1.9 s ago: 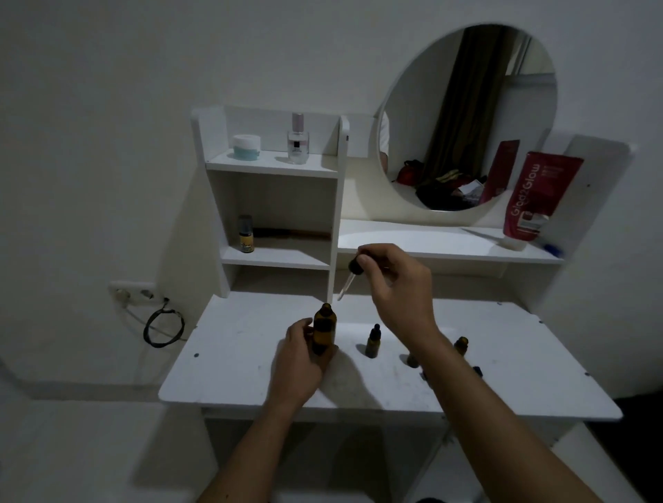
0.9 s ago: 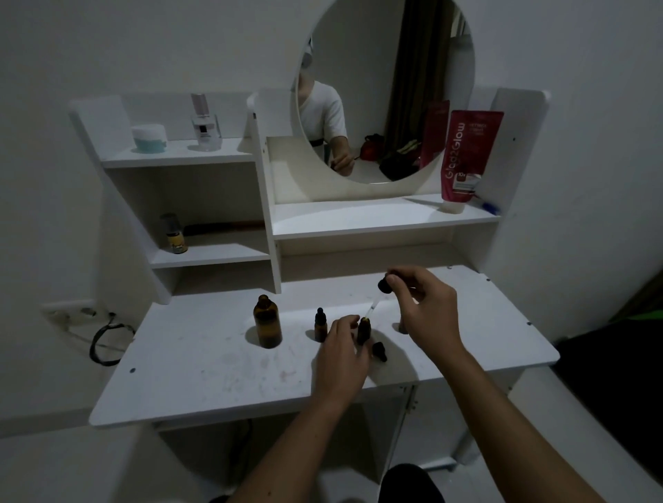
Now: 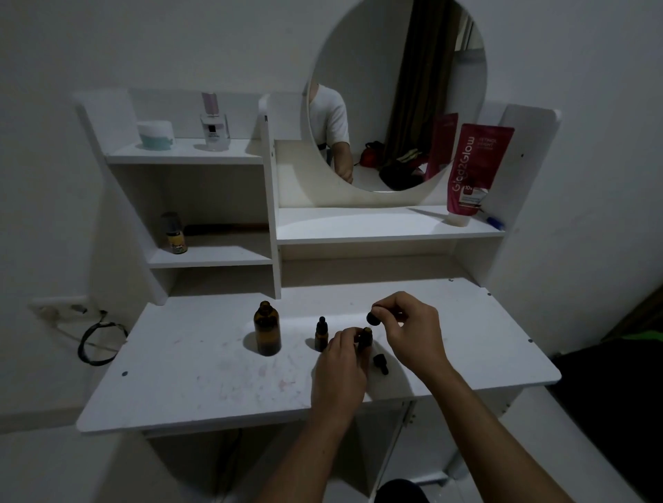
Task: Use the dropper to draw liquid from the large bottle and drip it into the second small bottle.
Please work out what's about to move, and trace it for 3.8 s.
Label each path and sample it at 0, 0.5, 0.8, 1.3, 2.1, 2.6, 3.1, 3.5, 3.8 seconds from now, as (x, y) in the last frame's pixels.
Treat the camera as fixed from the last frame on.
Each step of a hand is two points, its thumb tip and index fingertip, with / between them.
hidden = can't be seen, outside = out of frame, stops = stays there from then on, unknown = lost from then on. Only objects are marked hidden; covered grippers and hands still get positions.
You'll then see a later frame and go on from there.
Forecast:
large glass dropper with black cap: (373, 319) (380, 303) (359, 295) (293, 273) (263, 304) (263, 302) (306, 273) (399, 296) (392, 299)
left hand: (368, 349)/(361, 331) (368, 351)/(350, 325) (334, 372)/(329, 352) (278, 353)/(245, 320) (272, 345)/(259, 326) (270, 343)/(259, 327) (266, 349)/(240, 325) (336, 363)/(326, 353) (374, 354)/(359, 337)
right hand: (380, 310)/(376, 312) (386, 296)/(384, 289) (369, 285)/(368, 277) (308, 262)/(303, 253) (267, 291)/(265, 291) (265, 290)/(261, 288) (317, 258)/(314, 247) (411, 283)/(407, 275) (404, 289)/(399, 281)

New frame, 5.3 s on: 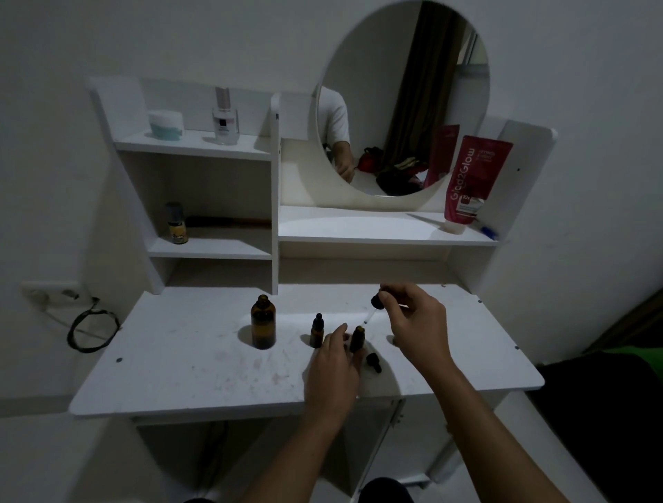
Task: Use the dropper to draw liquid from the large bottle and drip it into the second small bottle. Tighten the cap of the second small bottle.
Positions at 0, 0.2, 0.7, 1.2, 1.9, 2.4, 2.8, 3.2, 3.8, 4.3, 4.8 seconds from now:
large glass dropper with black cap: (377, 304) (378, 298) (298, 278) (279, 267) (272, 266) (275, 274) (265, 296) stops
small black dropper cap: (374, 362) (374, 362) (374, 362) hidden hidden hidden hidden hidden (376, 359) (391, 332) (373, 322)
left hand: (358, 350)/(342, 324) (349, 357)/(337, 337) (263, 335)/(231, 320) (273, 337)/(257, 316) (272, 334)/(256, 317) (269, 335)/(256, 317) (269, 338)/(257, 317) (272, 340)/(237, 311) (343, 363)/(337, 348) (367, 346)/(353, 331) (363, 345)/(354, 333)
right hand: (385, 296)/(383, 289) (388, 291)/(387, 280) (309, 266)/(308, 257) (289, 258)/(286, 247) (279, 254)/(279, 242) (281, 268)/(280, 254) (263, 286)/(263, 276) (347, 332)/(347, 317) (378, 368)/(382, 368) (398, 339)/(400, 328) (381, 324)/(376, 312)

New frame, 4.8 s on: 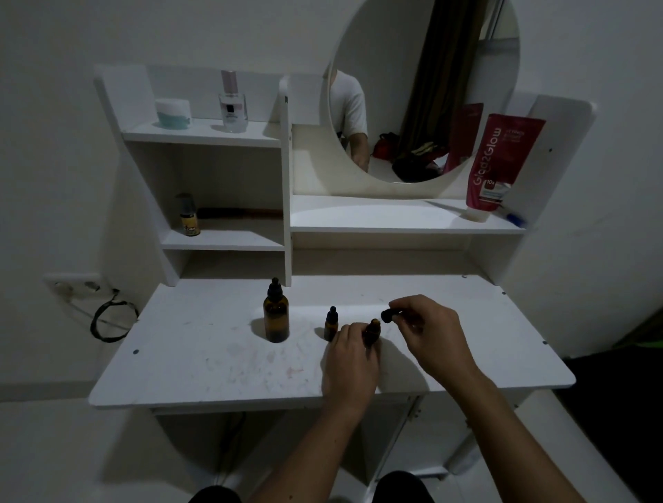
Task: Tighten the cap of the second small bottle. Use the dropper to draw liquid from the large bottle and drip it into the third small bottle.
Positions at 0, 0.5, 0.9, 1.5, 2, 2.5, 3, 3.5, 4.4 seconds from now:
large glass dropper with black cap: (275, 288) (275, 288) (275, 288) (275, 288) (275, 288) (275, 288) (277, 287) (276, 294) (277, 262)
small black dropper cap: (390, 315) (376, 319) stops
left hand: (379, 339)/(370, 326) (377, 341)/(365, 324) (379, 343)/(368, 327) (379, 342)/(368, 322) (377, 337)/(367, 322) (328, 361)/(319, 347) (281, 332)/(259, 304) (275, 335)/(270, 312) (280, 331)/(257, 308)
right hand: (398, 318)/(393, 305) (380, 317)/(378, 307) (377, 319)/(374, 306) (372, 317)/(379, 315) (380, 320)/(378, 318) (335, 298)/(340, 277) (266, 302)/(277, 272) (275, 283)/(275, 288) (281, 245)/(279, 247)

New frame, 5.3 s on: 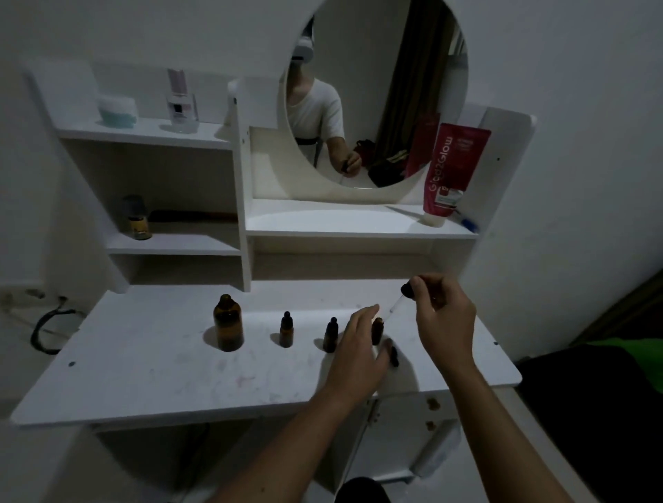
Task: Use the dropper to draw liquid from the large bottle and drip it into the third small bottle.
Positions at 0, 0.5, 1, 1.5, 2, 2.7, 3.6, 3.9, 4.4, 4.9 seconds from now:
large glass dropper with black cap: (406, 294) (391, 303) (387, 307) (396, 297) (352, 282) (241, 261) (229, 291) (236, 259) (399, 274) (408, 295)
left hand: (389, 339)/(377, 304) (380, 331)/(379, 319) (379, 332)/(379, 321) (381, 337)/(367, 312) (322, 361)/(326, 341) (246, 326)/(230, 309) (242, 322)/(230, 310) (247, 324)/(218, 302) (322, 370)/(315, 354) (383, 339)/(366, 308)
right hand: (416, 282)/(414, 281) (397, 293)/(395, 294) (392, 298)/(387, 298) (404, 287)/(400, 282) (359, 272)/(356, 264) (244, 248)/(241, 242) (219, 280)/(220, 280) (234, 245)/(233, 238) (410, 264)/(407, 256) (418, 286)/(413, 281)

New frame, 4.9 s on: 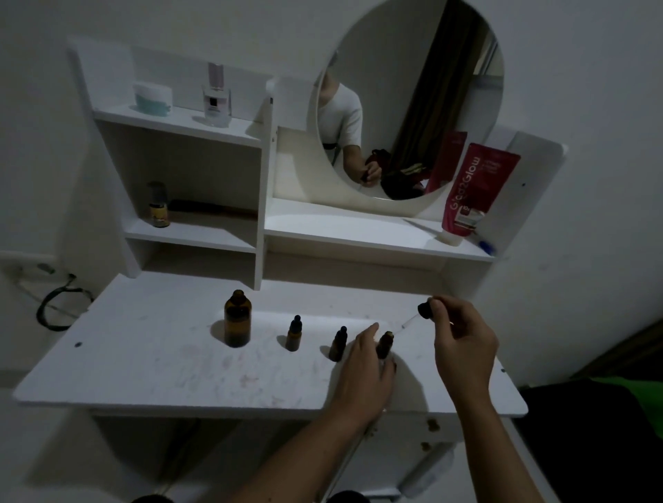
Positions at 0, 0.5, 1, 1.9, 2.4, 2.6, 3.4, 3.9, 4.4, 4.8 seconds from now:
large glass dropper with black cap: (423, 312) (411, 312) (392, 324) (411, 311) (335, 291) (286, 286) (240, 267) (234, 294) (233, 294) (247, 259)
left hand: (393, 354)/(378, 320) (388, 341)/(386, 328) (389, 349)/(388, 332) (374, 356)/(372, 326) (331, 384)/(344, 371) (270, 361)/(274, 347) (246, 328)/(234, 311) (241, 329)/(233, 310) (239, 332)/(232, 311) (236, 339)/(210, 308)
right hand: (435, 305)/(431, 300) (423, 308)/(420, 301) (397, 320)/(395, 309) (421, 305)/(418, 296) (347, 283)/(346, 274) (298, 276)/(297, 266) (248, 257)/(248, 247) (233, 281)/(234, 286) (232, 280)/(234, 280) (259, 246)/(259, 240)

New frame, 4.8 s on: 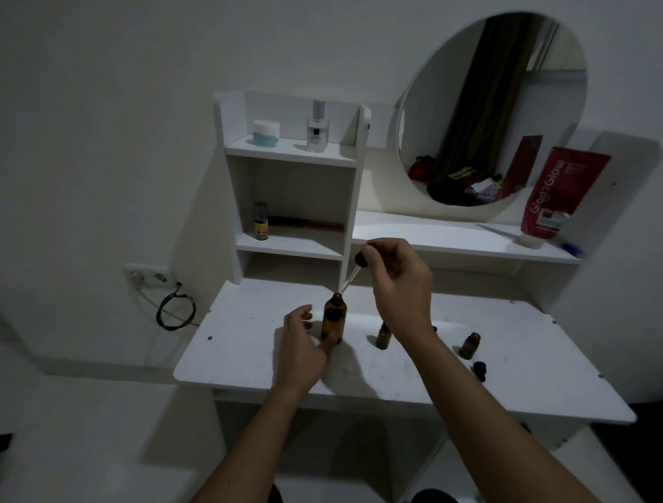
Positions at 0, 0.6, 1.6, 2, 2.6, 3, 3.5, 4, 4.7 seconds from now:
large glass dropper with black cap: (359, 263) (516, 308) (494, 326) (494, 327) (506, 313) (499, 300) (382, 276) (354, 261) (337, 295)
left hand: (336, 336)/(310, 309) (468, 382)/(460, 349) (478, 347)/(477, 337) (477, 349)/(477, 336) (480, 353)/(463, 328) (468, 370)/(455, 342) (362, 357)/(358, 341) (342, 329)/(327, 309) (341, 329)/(329, 313)
right hand: (370, 252)/(369, 247) (528, 300)/(526, 294) (501, 319)/(496, 318) (501, 319)/(496, 319) (516, 306)/(512, 299) (512, 294)/(510, 285) (395, 267)/(392, 258) (366, 250)/(361, 243) (353, 295)/(353, 285)

